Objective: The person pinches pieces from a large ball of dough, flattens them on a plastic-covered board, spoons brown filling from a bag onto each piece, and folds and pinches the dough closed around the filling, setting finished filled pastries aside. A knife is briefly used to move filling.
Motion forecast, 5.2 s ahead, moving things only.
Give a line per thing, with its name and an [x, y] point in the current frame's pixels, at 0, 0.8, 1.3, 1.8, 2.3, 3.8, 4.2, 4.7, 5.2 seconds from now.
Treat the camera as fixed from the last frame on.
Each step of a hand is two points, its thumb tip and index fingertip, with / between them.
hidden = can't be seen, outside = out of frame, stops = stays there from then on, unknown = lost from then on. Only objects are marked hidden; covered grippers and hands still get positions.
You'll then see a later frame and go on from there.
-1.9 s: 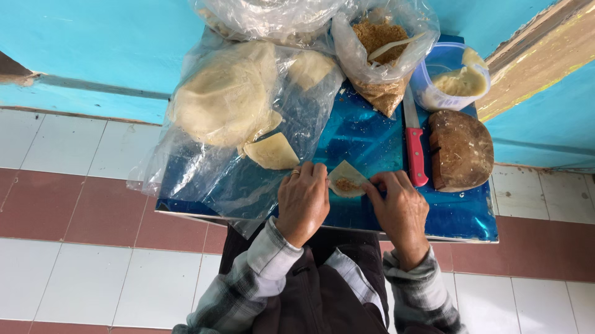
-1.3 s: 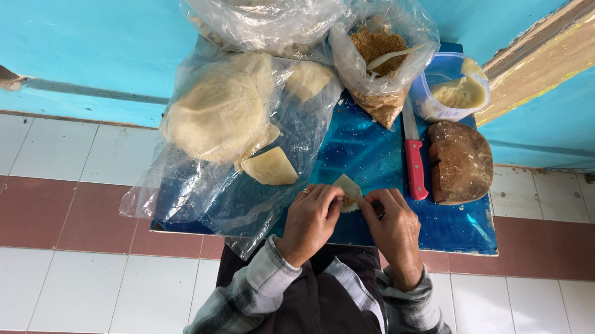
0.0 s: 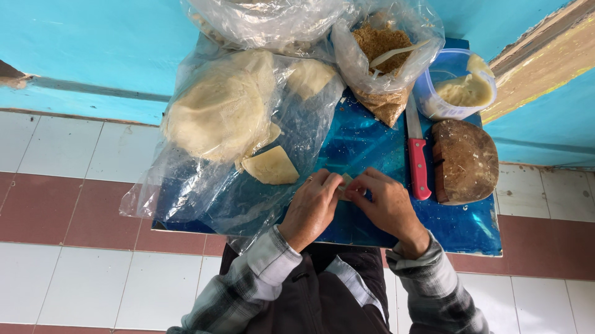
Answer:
left hand: [336, 192]/[339, 182] [340, 195]/[342, 190] [341, 186]/[342, 181] [337, 186]/[341, 183] [337, 184]/[343, 179] [338, 226]/[342, 209] [329, 238]/[331, 227] [277, 192]/[275, 173] [280, 198]/[279, 177]

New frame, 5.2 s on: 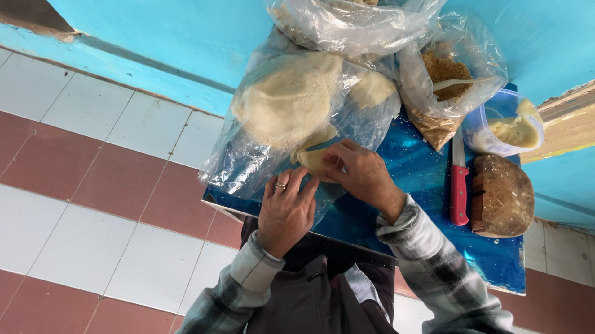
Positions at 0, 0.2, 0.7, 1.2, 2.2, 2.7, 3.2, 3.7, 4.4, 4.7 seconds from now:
thin dough wrapper with a notched edge: [316, 162] [318, 164] [318, 164] [330, 163] [332, 157] [337, 159] [413, 177] [385, 216] [390, 223] [390, 223]
left hand: [312, 198]/[316, 177] [313, 197]/[316, 177] [314, 200]/[319, 178] [313, 176]/[306, 163] [325, 165]/[320, 161] [319, 161]/[319, 154] [311, 168]/[309, 146] [361, 240]/[370, 226] stops
right hand: [325, 166]/[328, 157] [327, 162]/[328, 156] [326, 162]/[326, 151] [330, 155]/[330, 147] [348, 154]/[341, 150] [351, 155]/[357, 146] [421, 170]/[422, 163] [368, 241]/[382, 219] [466, 195]/[475, 181] [473, 154]/[493, 137]

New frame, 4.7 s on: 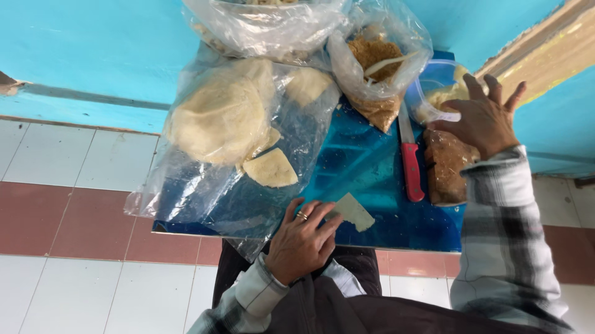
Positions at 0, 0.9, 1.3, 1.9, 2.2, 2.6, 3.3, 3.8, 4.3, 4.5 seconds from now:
right hand: [430, 125]/[446, 104] [434, 127]/[445, 109] [385, 206]/[362, 191] [381, 212]/[354, 200] [386, 204]/[364, 196] [379, 207]/[354, 197] [389, 211]/[364, 195] [389, 240]/[372, 221] [411, 81]/[406, 71] [396, 56]/[393, 58]

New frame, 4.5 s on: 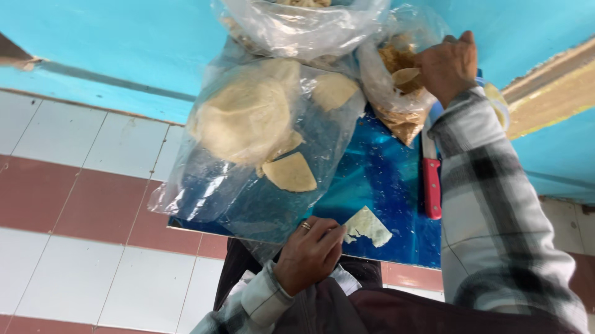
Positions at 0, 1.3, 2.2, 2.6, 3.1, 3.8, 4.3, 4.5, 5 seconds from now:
white plastic spoon: [413, 74] [420, 74] [401, 80] [414, 72] [423, 74] [421, 78] [395, 83] [415, 72] [419, 102]
large ragged dough scrap: [289, 142] [289, 142] [289, 142] [289, 142] [288, 143] [276, 157] [258, 172] stops
left hand: [339, 241]/[344, 228] [225, 221]/[233, 211] [241, 179]/[241, 168] [249, 161]/[262, 154] [269, 164]/[269, 157] [245, 168]/[243, 164] [255, 180]/[251, 169] [250, 187]/[249, 177] [253, 189]/[252, 173]
right hand: [420, 68]/[418, 69] [431, 67]/[431, 66] [412, 69]/[406, 69] [426, 65]/[426, 62] [439, 69]/[438, 65] [436, 73]/[435, 69] [405, 70]/[399, 71] [423, 61]/[423, 59] [437, 103]/[432, 99]

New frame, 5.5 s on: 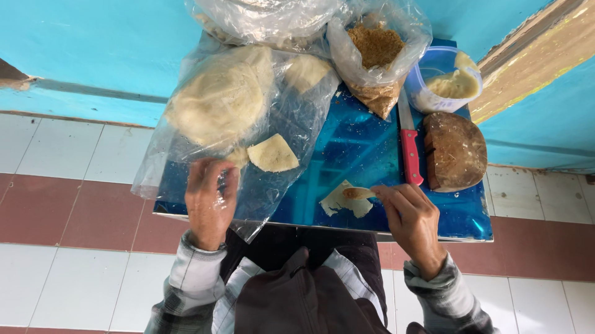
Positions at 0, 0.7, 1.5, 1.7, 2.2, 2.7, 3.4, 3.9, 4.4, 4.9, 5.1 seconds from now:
white plastic spoon: [363, 193] [357, 197] [366, 48] [370, 52] stops
large ragged dough scrap: [237, 159] [235, 161] [223, 187] [211, 199] [221, 237] [309, 198] [337, 203] [326, 200] [340, 206] [339, 208] [338, 198]
left hand: [234, 170]/[230, 165] [224, 169]/[218, 164] [209, 184]/[202, 177] [200, 195]/[194, 191] [195, 222]/[189, 217] [290, 177]/[295, 173] [325, 197]/[320, 170] [326, 203]/[325, 171] [327, 204]/[332, 182] [329, 193]/[331, 192] [344, 203]/[332, 188]
right hand: [382, 195]/[377, 188] [388, 212]/[371, 195] [390, 50]/[381, 36] [399, 51]/[384, 37] [459, 105]/[444, 76] [381, 189]/[382, 156] [357, 207]/[371, 188] [342, 216]/[358, 195] [360, 200]/[364, 189] [361, 201]/[367, 185] [362, 201]/[369, 182]

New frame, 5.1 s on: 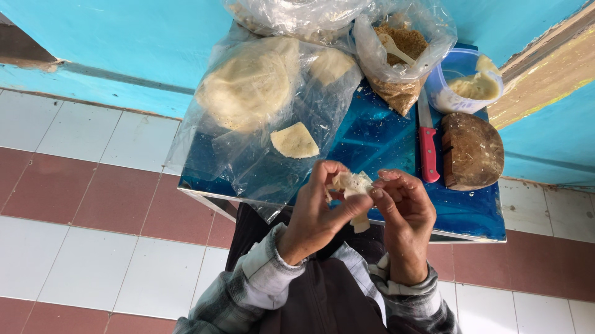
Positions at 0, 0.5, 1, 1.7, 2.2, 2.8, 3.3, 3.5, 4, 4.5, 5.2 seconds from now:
large ragged dough scrap: [354, 189] [362, 192] [363, 195] [362, 196] [360, 203] [364, 198] [348, 193] [332, 166] [308, 154] [370, 172] [375, 153]
left hand: [361, 193]/[349, 178] [348, 198]/[354, 174] [357, 210]/[351, 190] [345, 211]/[345, 196] [351, 221]/[354, 204] [333, 215]/[336, 167] [341, 184]/[340, 177] [327, 160]/[329, 156] [274, 153]/[280, 141] [358, 169]/[360, 165] [366, 137]/[366, 134]
right hand: [377, 194]/[385, 176] [384, 190]/[392, 166] [371, 199]/[387, 168] [363, 210]/[381, 170] [385, 212]/[380, 175] [385, 211]/[382, 170] [368, 190]/[358, 156] [349, 174]/[342, 137] [339, 167]/[340, 151] [386, 167]/[384, 141] [392, 148]/[397, 123]

